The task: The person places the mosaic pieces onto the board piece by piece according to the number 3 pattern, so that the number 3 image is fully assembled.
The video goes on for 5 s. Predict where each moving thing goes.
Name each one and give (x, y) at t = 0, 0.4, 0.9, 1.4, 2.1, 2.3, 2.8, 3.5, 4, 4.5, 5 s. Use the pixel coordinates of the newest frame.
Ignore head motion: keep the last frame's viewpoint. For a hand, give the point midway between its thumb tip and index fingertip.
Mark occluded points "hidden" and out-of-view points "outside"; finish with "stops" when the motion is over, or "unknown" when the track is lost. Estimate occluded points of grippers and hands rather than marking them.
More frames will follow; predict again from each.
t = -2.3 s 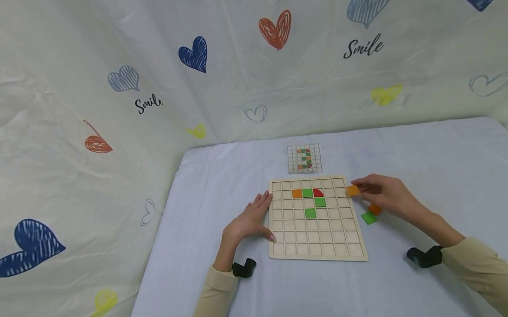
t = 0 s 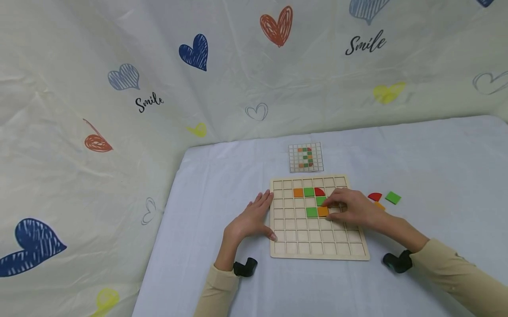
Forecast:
green square tile: (371, 217) (371, 217) (371, 217) (371, 217) (371, 217) (371, 217) (370, 216) (368, 216) (366, 214) (359, 214) (346, 217)
right hand: (332, 215) (334, 214) (343, 215) (356, 213) (370, 214) (372, 216) (375, 220) (372, 216) (374, 214) (370, 216) (356, 220)

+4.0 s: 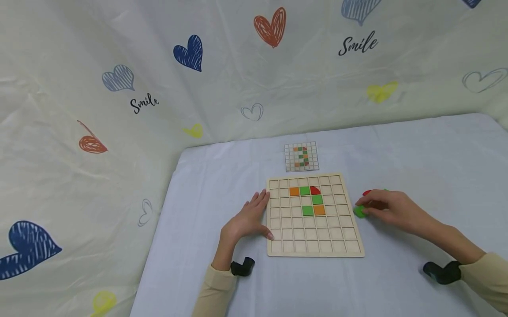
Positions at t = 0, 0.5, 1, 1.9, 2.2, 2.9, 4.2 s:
green square tile: (360, 211) (354, 211) (341, 215) (324, 219) stops
right hand: (369, 211) (365, 213) (351, 218) (333, 221) (331, 222) (332, 223) (362, 195)

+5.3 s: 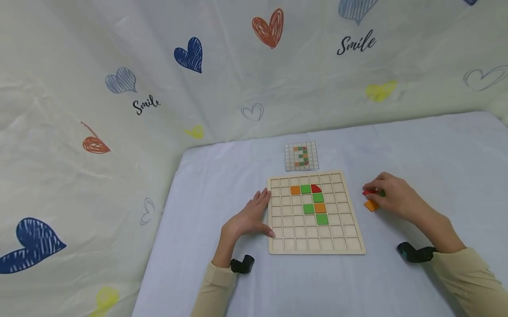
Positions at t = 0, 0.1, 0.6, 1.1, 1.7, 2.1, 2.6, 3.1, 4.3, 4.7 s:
red quarter-circle tile: (368, 192) (369, 191) (364, 192) (353, 202) (337, 213) (329, 225) (325, 229) stops
right hand: (373, 195) (373, 195) (368, 196) (360, 200) (345, 213) (335, 226) (330, 232) (329, 233) (350, 213) (372, 198)

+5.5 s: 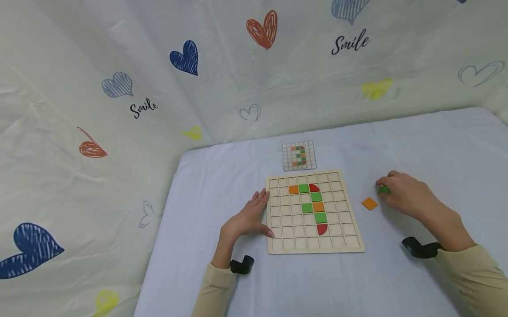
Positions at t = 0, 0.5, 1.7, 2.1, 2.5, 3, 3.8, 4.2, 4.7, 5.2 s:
green square tile: (384, 189) (385, 189) (368, 193) (356, 193) (338, 202) (321, 216) (312, 229) stops
right hand: (389, 193) (389, 195) (377, 192) (365, 194) (346, 205) (331, 218) (319, 232) (318, 233) (319, 232) (336, 221)

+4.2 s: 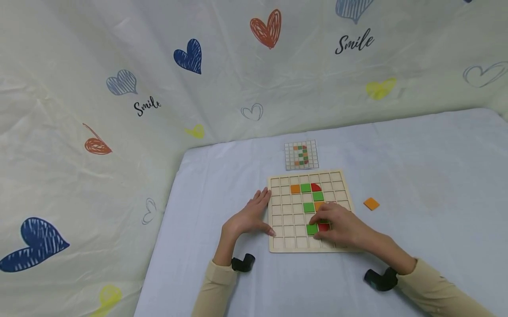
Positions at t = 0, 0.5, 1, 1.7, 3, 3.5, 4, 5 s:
orange square tile: (371, 203) (371, 203) (371, 203) (371, 203) (368, 205) (362, 205) (348, 207) (310, 225)
right hand: (320, 233) (321, 232) (337, 221) (368, 209) (375, 205) (372, 204) (359, 208) (320, 226)

